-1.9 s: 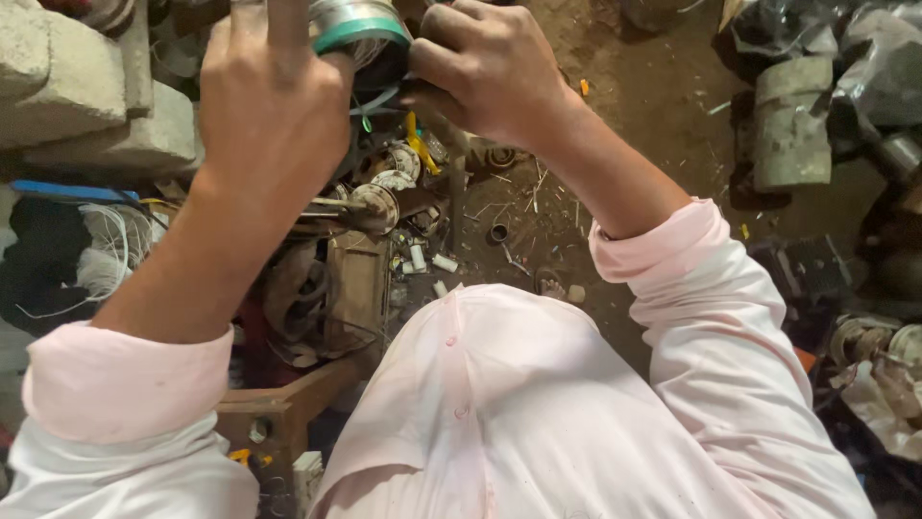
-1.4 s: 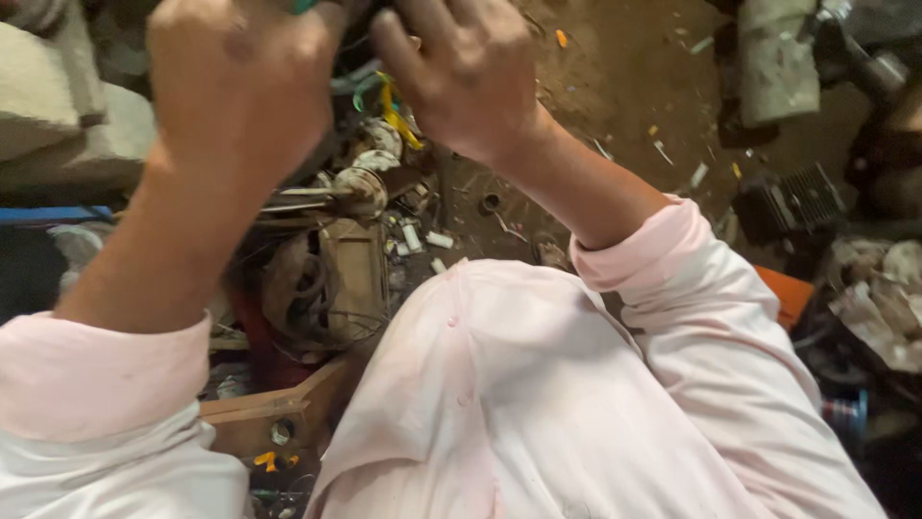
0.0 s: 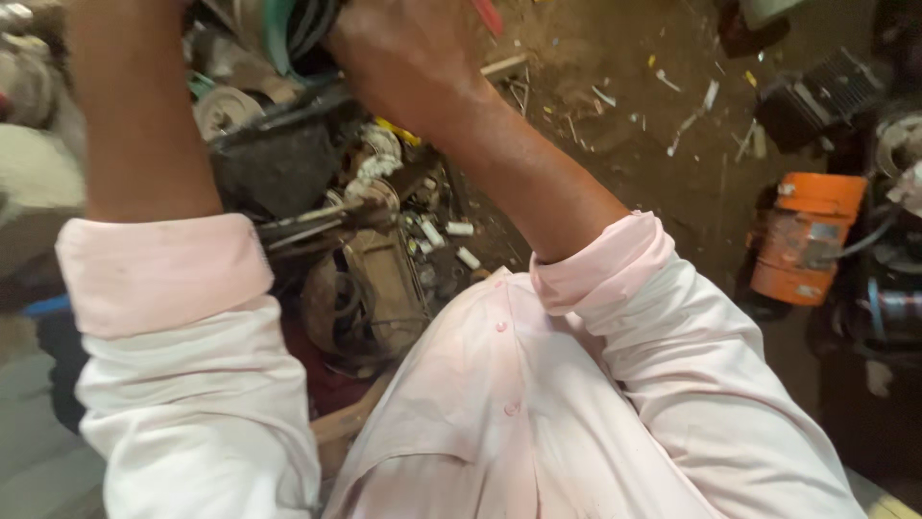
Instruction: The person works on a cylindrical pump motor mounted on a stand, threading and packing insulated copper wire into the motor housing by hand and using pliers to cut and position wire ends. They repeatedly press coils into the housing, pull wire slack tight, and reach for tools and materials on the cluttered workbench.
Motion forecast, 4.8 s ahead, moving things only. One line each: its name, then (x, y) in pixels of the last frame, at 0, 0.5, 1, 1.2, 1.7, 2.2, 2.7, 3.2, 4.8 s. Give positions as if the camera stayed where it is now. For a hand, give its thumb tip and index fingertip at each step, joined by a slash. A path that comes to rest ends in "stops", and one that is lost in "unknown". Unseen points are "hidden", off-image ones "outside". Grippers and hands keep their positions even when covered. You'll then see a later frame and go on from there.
green insulated wire: hidden hidden hidden hidden hidden hidden hidden (332, 70) (359, 58)
right hand: (351, 41)/(355, 37) (337, 35)/(346, 27) (333, 64)/(345, 55) (322, 43)/(338, 40) (313, 25)/(327, 22) (307, 29)/(322, 35) (300, 32)/(323, 31) (347, 101)/(360, 68) (373, 74)/(364, 28)

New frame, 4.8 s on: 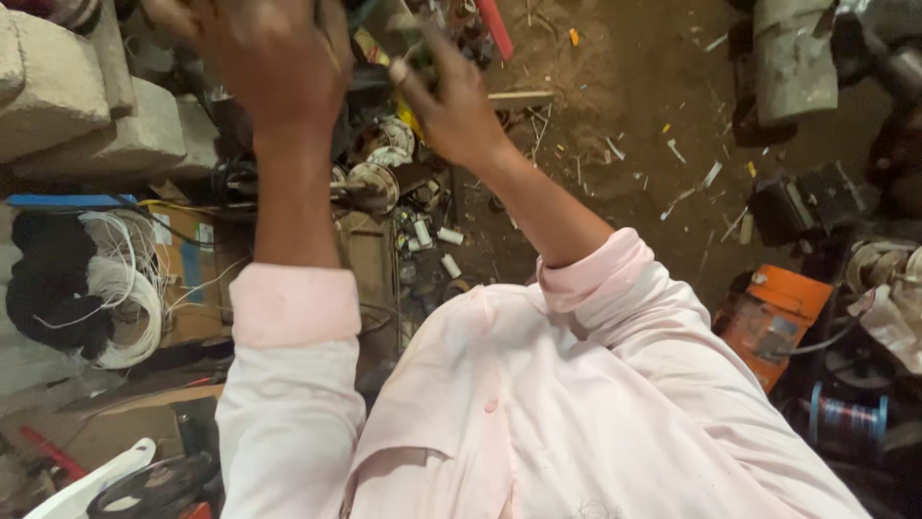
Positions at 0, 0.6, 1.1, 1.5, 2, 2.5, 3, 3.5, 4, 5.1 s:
green insulated wire: (392, 52) (519, 95) (445, 59) (372, 23) (387, 44) outside hidden hidden hidden hidden
right hand: (400, 69)/(404, 27) (556, 88)/(533, 79) (451, 73)/(463, 26) (383, 52)/(359, 35) (356, 63)/(343, 15) (359, 31)/(356, 10) outside outside outside (374, 39)/(367, 9)

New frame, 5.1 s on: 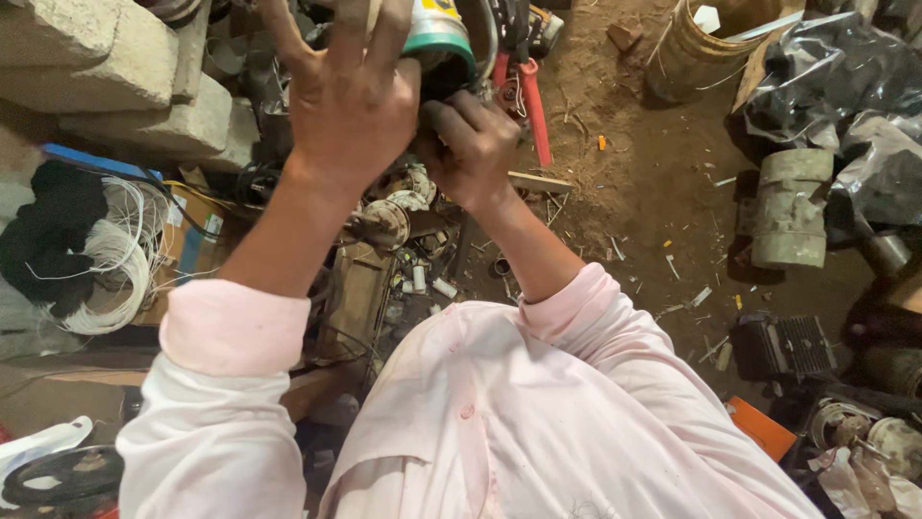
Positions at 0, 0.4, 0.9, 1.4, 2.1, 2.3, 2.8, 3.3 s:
left hand: (387, 86)/(382, 79) (375, 90)/(365, 81) (371, 84)/(371, 57) (377, 91)/(376, 71) (437, 171)/(431, 159) (409, 107)/(406, 102) unknown
right hand: (427, 129)/(428, 109) (417, 135)/(417, 113) (407, 146)/(418, 132) (401, 148)/(412, 127) (438, 138)/(418, 144) (482, 133)/(479, 140) unknown

